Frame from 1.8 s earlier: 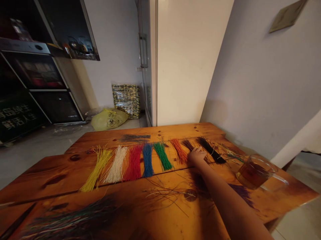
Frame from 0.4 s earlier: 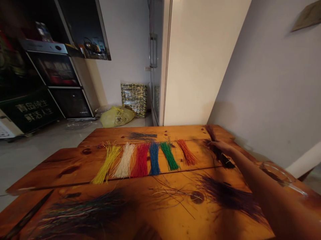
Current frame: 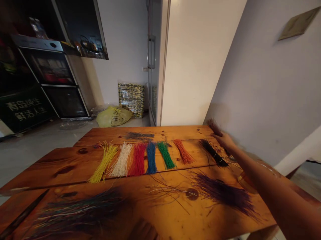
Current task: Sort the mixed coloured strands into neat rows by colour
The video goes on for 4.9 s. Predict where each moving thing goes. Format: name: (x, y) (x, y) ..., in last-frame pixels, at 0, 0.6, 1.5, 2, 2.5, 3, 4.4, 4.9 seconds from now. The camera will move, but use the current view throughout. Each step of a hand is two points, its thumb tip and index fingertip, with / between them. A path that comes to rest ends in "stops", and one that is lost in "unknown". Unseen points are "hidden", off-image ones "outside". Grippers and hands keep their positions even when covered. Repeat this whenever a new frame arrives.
brown strand bundle: (208, 156) (193, 185) (211, 182) (203, 190) (146, 205) (139, 209) (140, 219) (144, 222)

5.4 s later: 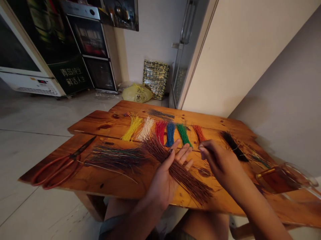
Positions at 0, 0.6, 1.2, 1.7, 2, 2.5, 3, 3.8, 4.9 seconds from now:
brown strand bundle: (177, 171) (175, 169) (173, 166) (180, 172) (180, 172) (171, 163) (174, 163) (172, 166) (175, 170)
left hand: (174, 151)/(178, 140) (174, 151)/(175, 141) (176, 152)/(176, 142) (175, 151)/(181, 147) (175, 151)/(179, 146) (166, 148)/(167, 140) (170, 149)/(171, 140) (164, 149)/(167, 139) (167, 151)/(170, 144)
right hand: (200, 152)/(197, 153) (184, 163)/(181, 162) (182, 165)/(180, 165) (187, 166)/(189, 168) (187, 164)/(189, 167) unknown

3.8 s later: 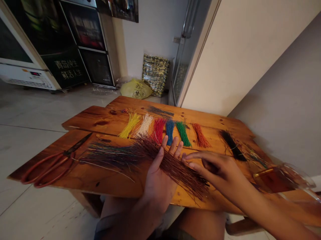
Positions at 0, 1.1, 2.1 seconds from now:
brown strand bundle: (172, 167) (174, 171) (173, 185)
left hand: (163, 149)/(166, 137) (167, 151)/(170, 143) (171, 155)/(160, 172)
right hand: (191, 166)/(183, 161) (197, 161)/(188, 151) (190, 213)/(182, 199)

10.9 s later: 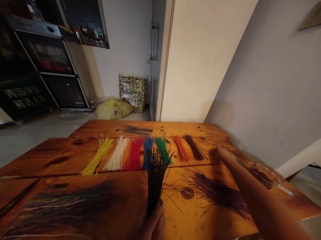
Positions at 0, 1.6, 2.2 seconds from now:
black strand bundle: (156, 183) (149, 180) (161, 189)
left hand: (159, 204)/(154, 221) (157, 198)/(155, 213) (169, 204)/(166, 212)

